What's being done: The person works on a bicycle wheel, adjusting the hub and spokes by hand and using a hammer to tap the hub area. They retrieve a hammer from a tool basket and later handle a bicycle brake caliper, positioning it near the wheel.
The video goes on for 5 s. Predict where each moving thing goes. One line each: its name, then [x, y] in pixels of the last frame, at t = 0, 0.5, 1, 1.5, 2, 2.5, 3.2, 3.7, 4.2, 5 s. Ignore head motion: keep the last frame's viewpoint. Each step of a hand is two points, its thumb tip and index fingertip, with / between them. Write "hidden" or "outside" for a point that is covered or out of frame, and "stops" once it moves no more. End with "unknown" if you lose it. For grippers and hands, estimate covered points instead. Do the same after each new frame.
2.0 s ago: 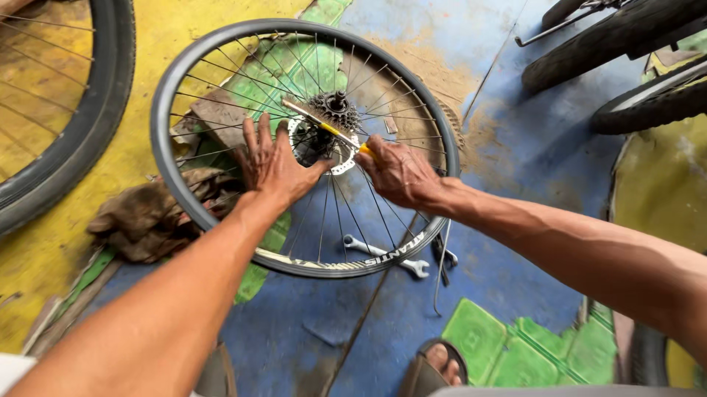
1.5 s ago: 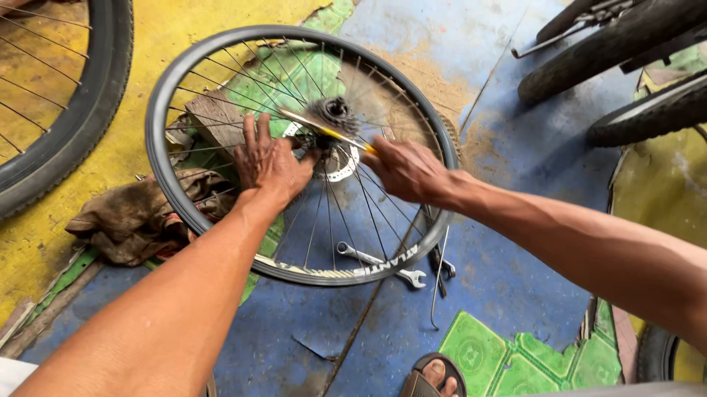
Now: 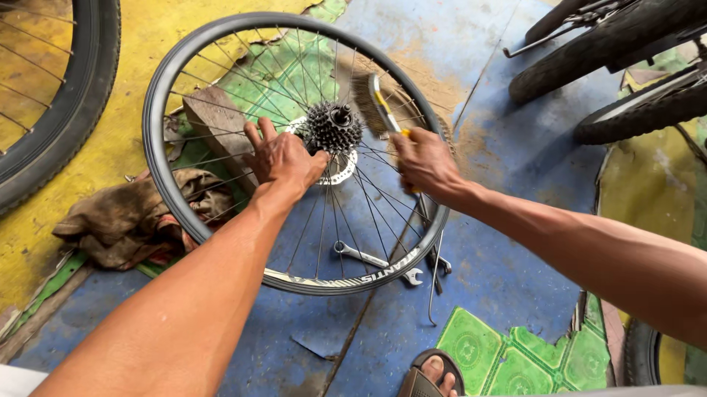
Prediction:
tireless bicycle wheel with cassette: [309, 150] [307, 150] [307, 150] [310, 151] [320, 155] [324, 156] [324, 156] [317, 156] [310, 153] [317, 156]
yellow-handled wire brush: [394, 125] [417, 132] [409, 150] [410, 135] [379, 64] [320, 32] [324, 31] [385, 78] [372, 110] [355, 71]
left hand: [325, 159]/[298, 160] [328, 158]/[298, 155] [330, 158]/[301, 153] [331, 160]/[302, 155] [317, 148]/[290, 121] [332, 41]/[331, 81] [325, 70]/[331, 70] [348, 125]/[314, 110] [328, 143]/[303, 113] [327, 73]/[318, 107]
right hand: [394, 136]/[401, 155] [414, 143]/[422, 160] [415, 165]/[416, 182] [418, 152]/[418, 166] [389, 71]/[380, 84] [337, 38]/[328, 53] [320, 47]/[318, 61] [387, 94]/[389, 103] [371, 129]/[375, 136] [372, 78]/[356, 91]

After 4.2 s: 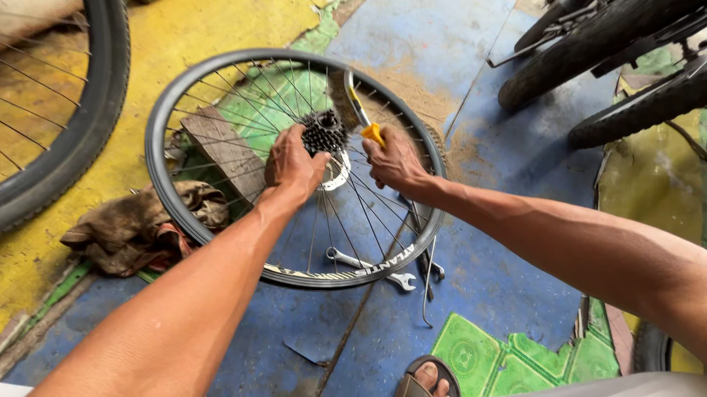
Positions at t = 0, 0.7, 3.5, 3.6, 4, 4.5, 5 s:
yellow-handled wire brush: [367, 124] [347, 87] hidden hidden hidden hidden hidden
thin bent metal rod: [429, 279] [429, 279] [429, 279] [429, 279] [432, 274] [495, 196] [424, 183]
left hand: [326, 156]/[301, 129] [321, 90]/[314, 122] [327, 91]/[318, 96] [336, 113]/[331, 111] [320, 135]/[306, 118] [339, 149]/[310, 105] [337, 150]/[318, 109]
right hand: [366, 141]/[371, 148] [363, 93]/[348, 106] [420, 86]/[425, 88] [482, 164]/[490, 172] [438, 229]/[443, 243] [495, 166]/[481, 171] [401, 155]/[387, 153]

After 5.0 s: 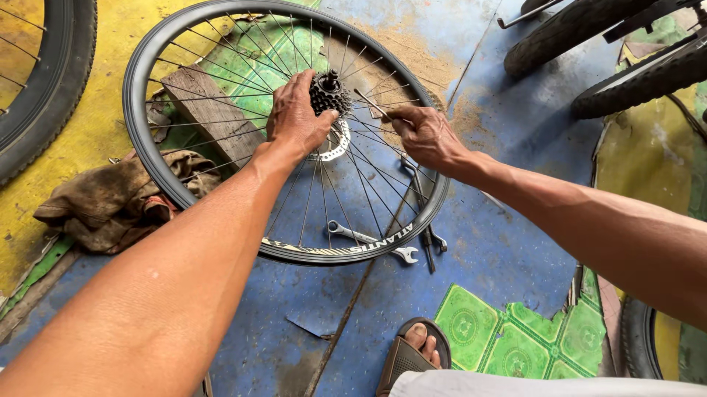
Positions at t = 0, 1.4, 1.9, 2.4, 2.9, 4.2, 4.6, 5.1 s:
thin bent metal rod: [431, 153] [415, 165] [421, 165] [418, 169] [419, 168] [410, 180] stops
right hand: [401, 124]/[385, 121] [373, 127]/[360, 129] [378, 127]/[363, 132] [383, 125]/[369, 130] [377, 131]/[362, 137] [376, 143]/[357, 145] [375, 139]/[361, 142] [375, 137]/[363, 142]

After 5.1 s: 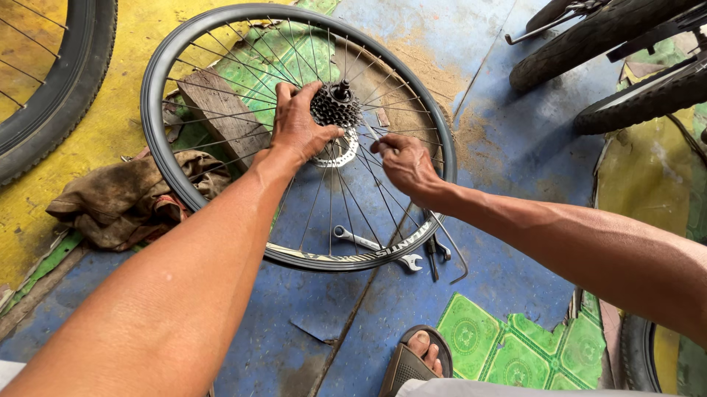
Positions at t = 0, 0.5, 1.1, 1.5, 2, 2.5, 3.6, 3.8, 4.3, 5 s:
thin bent metal rod: [416, 190] [417, 189] [410, 185] [412, 190] [410, 188] [405, 198] [418, 184] [417, 198] [407, 206] [397, 213]
left hand: [343, 136]/[318, 84] [345, 137]/[319, 87] [351, 134]/[317, 77] [345, 139]/[319, 91] [347, 139]/[320, 93] [348, 139]/[318, 94] [353, 134]/[322, 79] [353, 135]/[328, 85] [350, 141]/[327, 99] [352, 138]/[321, 93]
right hand: [381, 145]/[369, 150] [374, 141]/[364, 150] [379, 139]/[365, 143] [377, 145]/[365, 151] [375, 148]/[363, 135] [375, 147]/[363, 128] [386, 138]/[372, 122] [382, 148]/[364, 132] [375, 151]/[366, 132] [374, 157]/[366, 140]

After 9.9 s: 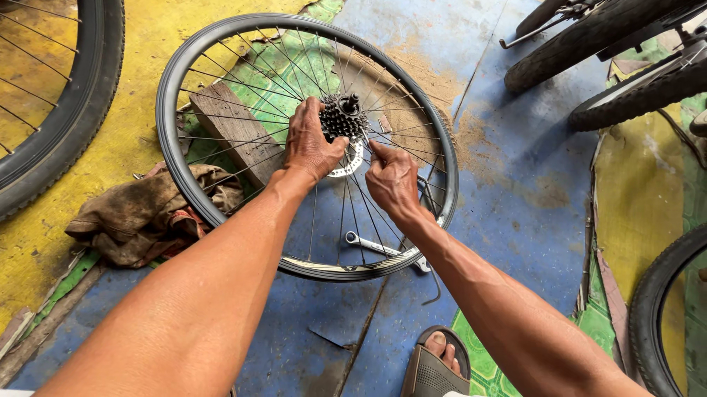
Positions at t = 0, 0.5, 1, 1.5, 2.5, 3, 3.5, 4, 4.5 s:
thin bent metal rod: [403, 211] [407, 208] [406, 209] [406, 213] [397, 219] [393, 219] [394, 222] [398, 215] [403, 218]
left hand: [344, 139]/[323, 109] [340, 138]/[323, 109] [347, 144]/[321, 101] [343, 139]/[320, 99] [344, 140]/[317, 94] [347, 143]/[322, 102] [350, 147]/[325, 110] stops
right hand: [380, 157]/[368, 140] [385, 155]/[374, 138] [380, 151]/[374, 138] [381, 159]/[372, 143] [370, 165]/[359, 149] [369, 166]/[359, 150] [376, 161]/[369, 147] [373, 157]/[365, 146] [381, 161]/[374, 147]

